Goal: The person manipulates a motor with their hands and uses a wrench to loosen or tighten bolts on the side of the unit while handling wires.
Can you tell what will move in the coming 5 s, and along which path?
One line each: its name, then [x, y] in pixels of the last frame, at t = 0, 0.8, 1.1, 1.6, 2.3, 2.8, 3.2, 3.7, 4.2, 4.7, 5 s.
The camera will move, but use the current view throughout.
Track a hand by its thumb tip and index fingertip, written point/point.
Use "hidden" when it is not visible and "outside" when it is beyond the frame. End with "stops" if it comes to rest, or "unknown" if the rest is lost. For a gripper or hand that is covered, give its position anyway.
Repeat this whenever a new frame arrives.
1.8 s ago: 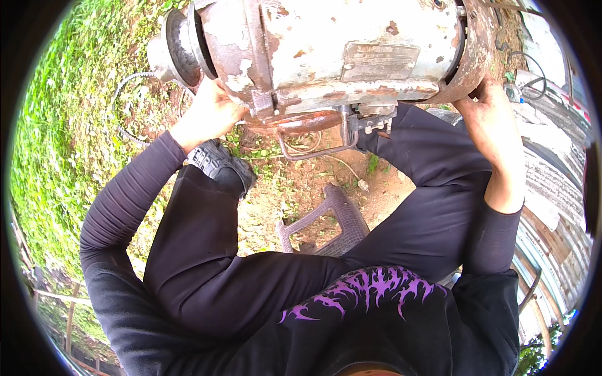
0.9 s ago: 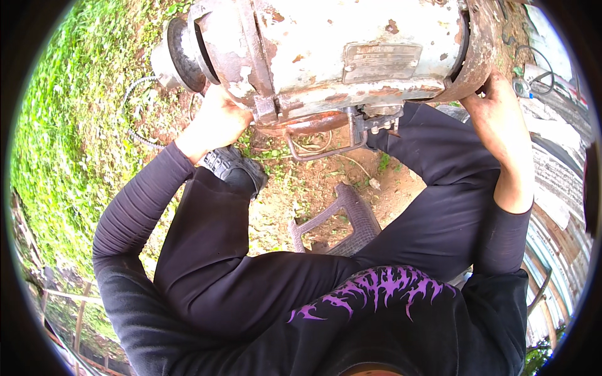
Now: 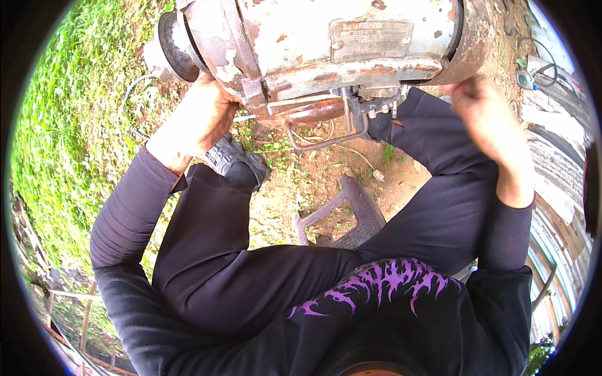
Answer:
left hand: [249, 85]/[255, 69] [275, 107]/[284, 81] [276, 107]/[284, 85] [275, 116]/[269, 92] [258, 139]/[266, 95] [268, 142]/[273, 102] [275, 138]/[279, 100] [271, 138]/[279, 100] [274, 140]/[267, 112] [277, 140]/[287, 97] [267, 143]/[274, 98]
right hand: [458, 95]/[454, 88] [390, 74]/[366, 75] [387, 66]/[363, 68] [378, 69]/[358, 70] [387, 75]/[363, 74] [392, 76]/[362, 82] [386, 71]/[366, 74] [393, 68]/[372, 76] [392, 70]/[370, 83] [404, 64]/[383, 73] [394, 64]/[375, 67]

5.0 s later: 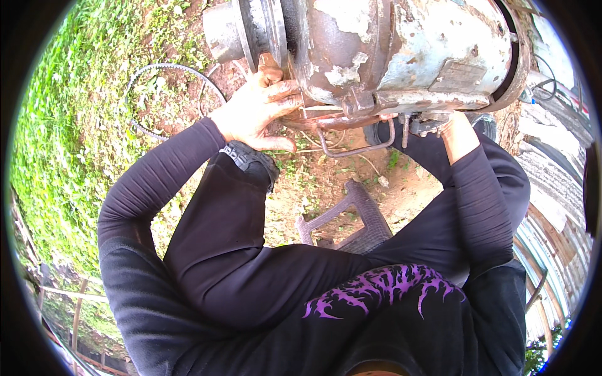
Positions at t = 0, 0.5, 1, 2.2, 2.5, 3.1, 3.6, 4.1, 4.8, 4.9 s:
left hand: [289, 147]/[300, 101] [298, 96]/[302, 81] [283, 75]/[283, 68] [282, 98]/[287, 95] [280, 103]/[287, 97] [292, 100]/[306, 93] [276, 103]/[298, 89] [280, 107]/[302, 94] [278, 105]/[293, 90] [270, 115]/[280, 104]
right hand: [413, 77]/[392, 77] [420, 77]/[392, 80] [413, 78]/[387, 78] [387, 86]/[376, 80] [391, 87]/[379, 82] [393, 86]/[381, 82] [393, 85]/[382, 78] [391, 81]/[382, 75] [386, 86]/[376, 79] [386, 87]/[374, 82]

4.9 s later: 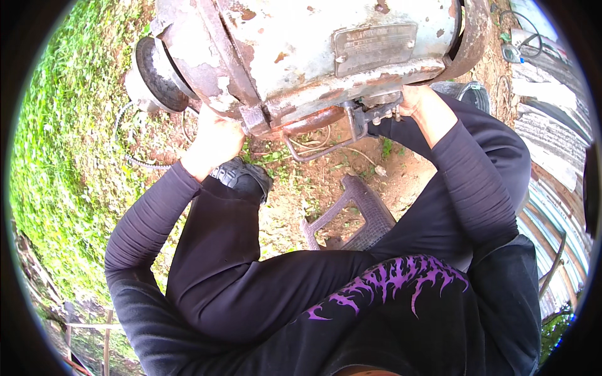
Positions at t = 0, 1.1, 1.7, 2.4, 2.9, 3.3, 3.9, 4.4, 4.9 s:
left hand: [243, 126]/[251, 114] [233, 126]/[233, 123] [235, 123]/[235, 120] [258, 129]/[261, 112] [227, 104]/[236, 96] [234, 106]/[242, 95] [232, 100]/[248, 89] [242, 75]/[250, 77] [258, 73]/[264, 71]
right hand: [363, 76]/[351, 72] [370, 76]/[357, 71] [362, 72]/[350, 66] [370, 76]/[357, 70] [378, 66]/[355, 65] [374, 70]/[353, 67] [379, 60]/[354, 62] [380, 58]/[355, 64] [391, 59]/[361, 65]

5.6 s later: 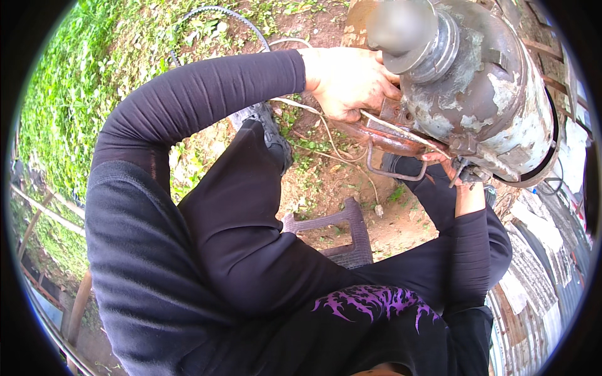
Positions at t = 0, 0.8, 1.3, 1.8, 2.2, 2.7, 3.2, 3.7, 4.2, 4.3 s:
rusty electric motor with pulley: [470, 89] [470, 89] [470, 89] [470, 89] [470, 89] [470, 89] [468, 105] [486, 129] [475, 114] [475, 114]
left hand: [348, 114]/[370, 107] [353, 113]/[385, 110] [358, 106]/[373, 99] [364, 101]/[403, 89] [360, 95]/[389, 86] [343, 76]/[375, 73] [372, 73]/[375, 63] [353, 53]/[359, 52] outside outside
right hand: [464, 136]/[444, 119] [469, 139]/[449, 120] [475, 139]/[451, 119] [478, 139]/[453, 120] [475, 137]/[446, 119] [475, 133]/[436, 116] [555, 154]/[541, 137] [566, 125]/[543, 94] stops

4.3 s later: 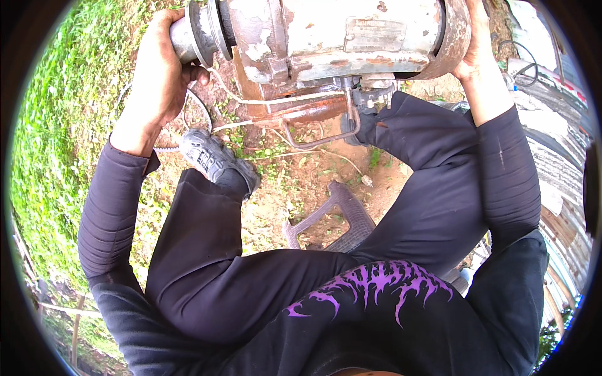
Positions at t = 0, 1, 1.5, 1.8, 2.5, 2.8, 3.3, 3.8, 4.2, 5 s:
rusty electric motor with pulley: [329, 36] [322, 41] [325, 38] [328, 38] [333, 39] [317, 38] [316, 36] [324, 30] [319, 31] [321, 37]
left hand: [165, 19]/[192, 19] [155, 20]/[179, 15] [154, 27]/[177, 13] [166, 32]/[182, 16] [201, 39]/[183, 19] [189, 37]/[169, 21] [182, 34]/[169, 16] [179, 39]/[168, 24] [153, 42]/[192, 38] [174, 7]/[205, 5]

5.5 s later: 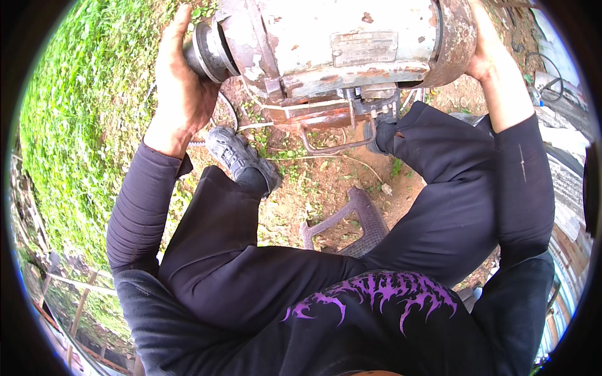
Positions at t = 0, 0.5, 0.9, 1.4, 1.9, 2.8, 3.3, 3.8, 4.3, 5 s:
left hand: [182, 25]/[215, 19] [246, 85]/[251, 81] [258, 98]/[269, 84] [274, 101]/[278, 84] [279, 103]/[282, 83] [276, 102]/[280, 85] [278, 105]/[282, 86] [274, 106]/[282, 90] [261, 121]/[256, 119] [259, 103]/[272, 84]

